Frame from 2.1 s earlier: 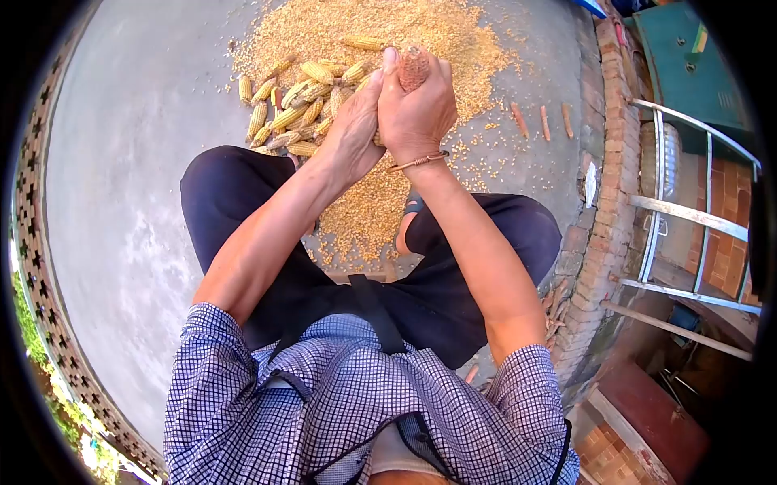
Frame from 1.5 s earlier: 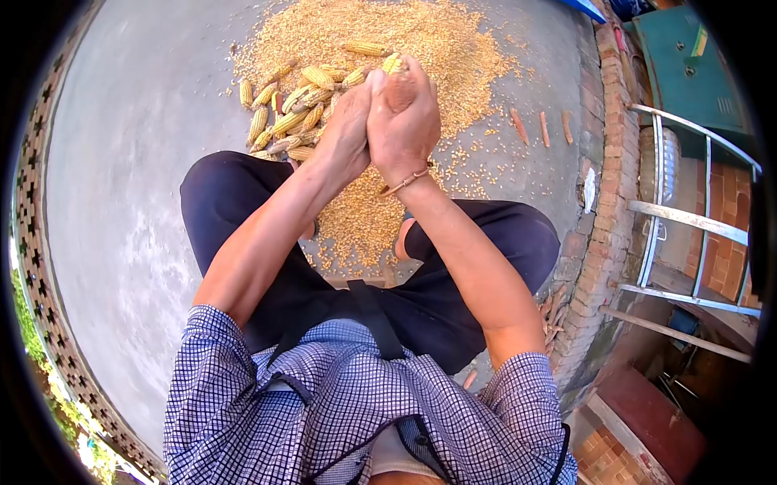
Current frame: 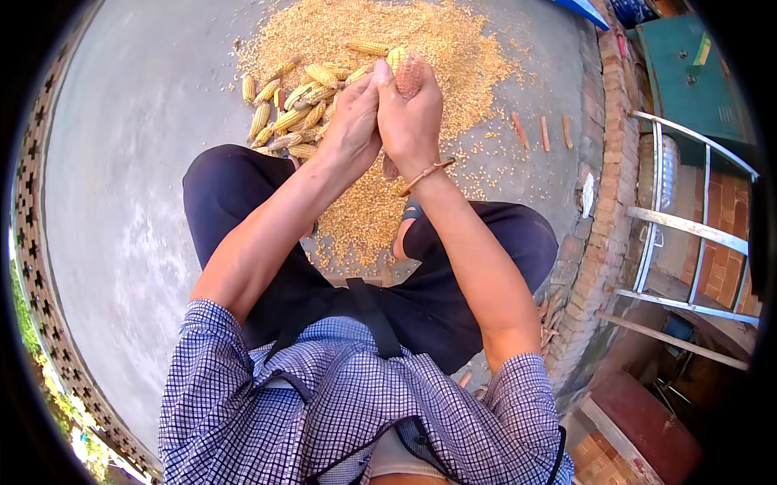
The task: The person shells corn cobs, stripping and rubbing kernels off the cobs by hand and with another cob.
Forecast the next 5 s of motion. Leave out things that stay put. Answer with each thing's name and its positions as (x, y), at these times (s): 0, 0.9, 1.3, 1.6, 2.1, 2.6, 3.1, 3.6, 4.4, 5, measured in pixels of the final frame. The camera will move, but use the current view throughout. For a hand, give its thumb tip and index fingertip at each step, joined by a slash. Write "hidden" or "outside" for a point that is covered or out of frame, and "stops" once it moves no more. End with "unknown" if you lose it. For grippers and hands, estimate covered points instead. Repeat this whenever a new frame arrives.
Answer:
yellow corn ear: (392, 67) (389, 106) (398, 94) (411, 91) (406, 83) (417, 91) (400, 100) (394, 85) (388, 81) (389, 88)
bare reddish corn cob: (408, 82) (422, 85) (427, 104) (441, 101) (448, 99) (443, 103) (455, 80) (419, 100) (416, 94) (425, 88)
left hand: (383, 70)/(405, 73) (394, 85)/(407, 74) (387, 67)/(410, 63) (393, 75)/(414, 77) (382, 73)/(414, 94) (414, 99)/(404, 104) (388, 84)/(407, 125) (393, 82)/(383, 91) (373, 66)/(381, 58) (372, 67)/(396, 65)
right hand: (378, 67)/(403, 62) (401, 64)/(413, 80) (407, 50)/(404, 69) (417, 53)/(420, 65) (442, 45)/(428, 57) (446, 48)/(424, 53) (431, 46)/(421, 73) (420, 43)/(399, 50) (406, 42)/(389, 59) (409, 38)/(392, 49)

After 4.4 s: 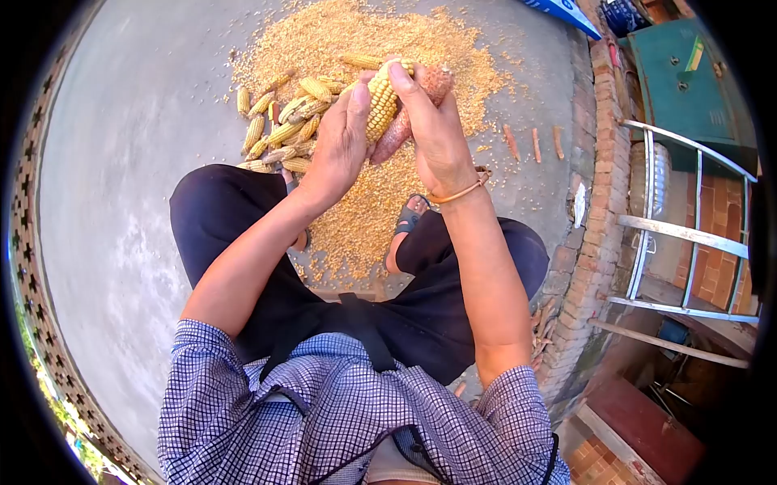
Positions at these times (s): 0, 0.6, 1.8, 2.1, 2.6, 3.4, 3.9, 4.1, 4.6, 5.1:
yellow corn ear: (382, 102) (383, 108) (400, 105) (399, 98) (409, 115) (418, 128) (409, 125) (398, 116) (391, 111) (386, 109)
bare reddish corn cob: (409, 116) (418, 110) (447, 99) (453, 88) (460, 96) (471, 99) (451, 118) (431, 117) stops
left hand: (367, 86)/(375, 76) (367, 87)/(390, 84) (407, 112)/(397, 92) (395, 104)/(392, 101) (413, 136)/(398, 140) (407, 147)/(394, 141) (391, 115)/(407, 156) (397, 120)/(400, 118) (377, 103)/(396, 117) (362, 94)/(404, 126)
right hand: (400, 64)/(383, 80) (403, 60)/(386, 70) (423, 61)/(416, 81) (428, 51)/(414, 86) (439, 58)/(417, 86) (448, 58)/(433, 80) (446, 55)/(425, 71) (421, 66)/(404, 75) (429, 61)/(401, 62) (428, 62)/(410, 85)

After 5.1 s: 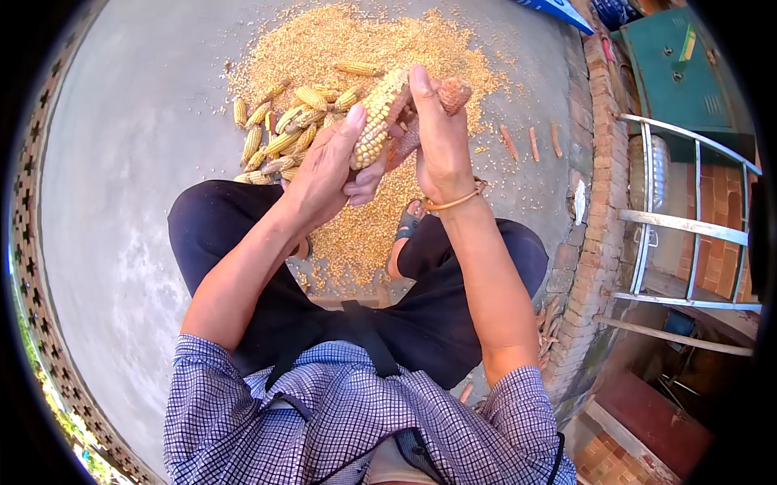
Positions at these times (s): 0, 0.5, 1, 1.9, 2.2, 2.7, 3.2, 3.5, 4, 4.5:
bare reddish corn cob: (425, 124) (424, 121) (421, 125) (415, 131) (416, 133) (439, 128) (435, 139) (437, 142) (446, 141) (431, 144)
left hand: (355, 105)/(398, 135) (347, 103)/(386, 132) (349, 104)/(379, 133) (347, 106)/(387, 144) (342, 103)/(390, 144) (364, 117)/(380, 116) (374, 145)/(373, 117) (370, 145)/(363, 97) (380, 154)/(379, 115) (381, 155)/(379, 127)
right hand: (418, 69)/(402, 94) (384, 98)/(377, 106) (380, 113)/(371, 104) (383, 106)/(373, 113) (393, 95)/(380, 97) (401, 100)/(403, 86) (403, 107)/(402, 85) (406, 106)/(404, 79) (403, 120)/(392, 101) (406, 104)/(391, 107)

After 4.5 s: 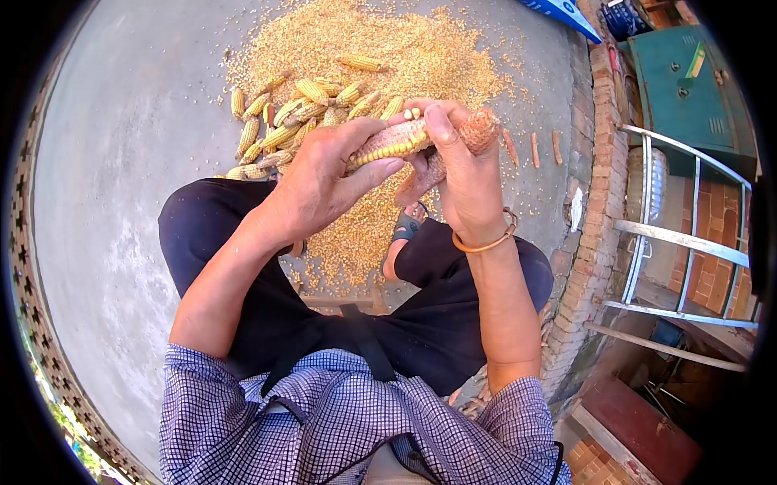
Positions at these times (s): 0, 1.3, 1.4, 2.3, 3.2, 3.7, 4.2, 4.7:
yellow corn ear: (393, 142) (379, 163) (376, 163) (390, 149) (397, 122) (373, 146) (362, 141) (344, 136)
bare reddish corn cob: (449, 158) (446, 162) (444, 165) (446, 165) (461, 163) (439, 187) (418, 189) (397, 183)
left hand: (395, 165)/(393, 134) (380, 117)/(404, 172) (378, 121)/(401, 171) (357, 106)/(405, 151) (341, 94)/(375, 99) (316, 80)/(366, 97) (309, 75)/(369, 87) (302, 74)/(369, 70)
right hand: (427, 113)/(408, 114) (408, 124)/(403, 126) (409, 125)/(404, 127) (450, 106)/(421, 100) (449, 107)/(438, 111) (392, 171)/(385, 168) (378, 175)/(357, 167) (341, 184)/(336, 148)

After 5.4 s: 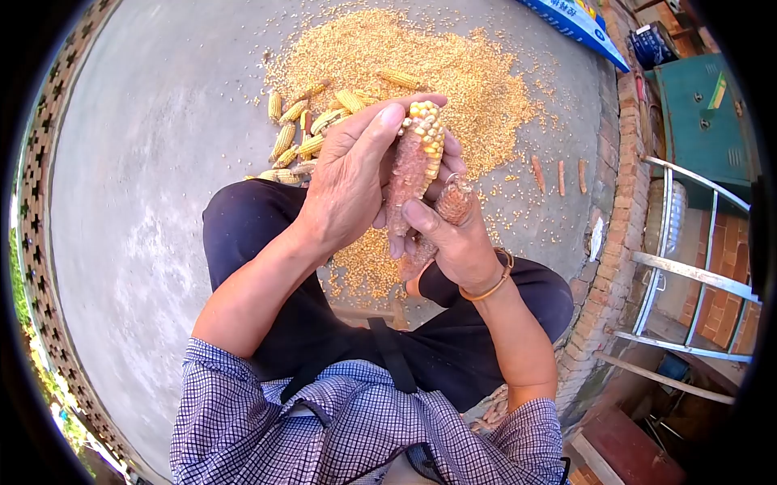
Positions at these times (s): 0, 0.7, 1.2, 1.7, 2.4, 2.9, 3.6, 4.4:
yellow corn ear: (415, 164) (393, 170) (394, 176) (402, 173) (396, 176) (409, 163) (407, 157) (419, 157)
bare reddish corn cob: (447, 212) (425, 222) (431, 222) (431, 225) (428, 221) (433, 224) (436, 221) (438, 229)
left hand: (391, 103)/(438, 105) (382, 98)/(431, 108) (394, 97)/(440, 112) (395, 109)/(443, 103) (393, 104)/(436, 112) (367, 83)/(429, 99) (393, 98)/(430, 86) (351, 81)/(432, 91)
right hand: (408, 202)/(392, 195) (379, 216)/(378, 203) (383, 220)/(381, 216) (393, 215)/(389, 225) (384, 212)/(378, 199) (403, 207)/(389, 206) (404, 197)/(393, 198) (415, 189)/(402, 192)

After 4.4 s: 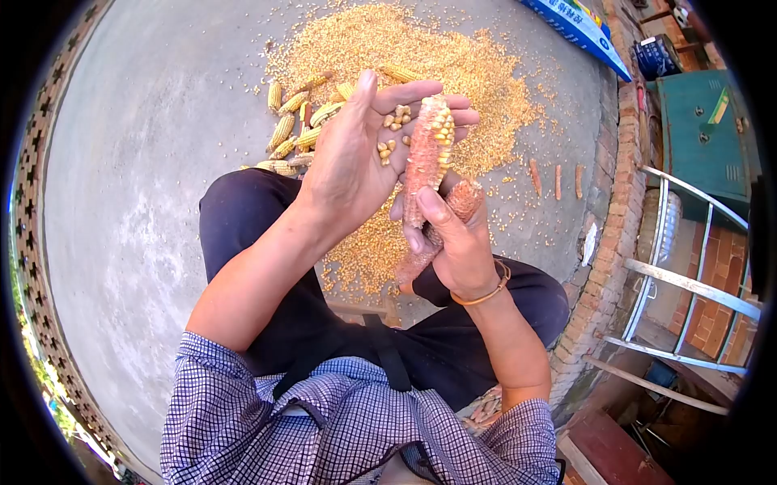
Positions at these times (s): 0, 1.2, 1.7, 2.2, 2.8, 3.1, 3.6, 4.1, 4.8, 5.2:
yellow corn ear: (429, 155) (536, 133) (446, 152) (438, 155) (424, 162) (421, 160) (421, 166) (422, 166) (426, 163) (420, 159)
bare reddish corn cob: (444, 229) (511, 207) (483, 209) (466, 218) (443, 222) (442, 222) (435, 224) (436, 222) (439, 221) (442, 219)
handful of corn kernels: (393, 130) (403, 155) hidden hidden hidden hidden hidden hidden hidden (397, 160)
left hand: (364, 73)/(445, 89) (325, 67)/(467, 87) (425, 100)/(452, 82) (422, 100)/(463, 91) (417, 98)/(462, 108) (418, 93)/(461, 107) (418, 103)/(461, 117) (418, 107)/(459, 115) (422, 110)/(460, 111) (411, 94)/(455, 101)
right hand: (424, 187)/(409, 190) (535, 163)/(505, 143) (433, 194)/(444, 193) (415, 206)/(415, 198) (398, 213)/(403, 197) (396, 214)/(401, 189) (393, 211)/(396, 205) (393, 207)/(397, 194) (392, 205)/(394, 188) (399, 203)/(403, 198)

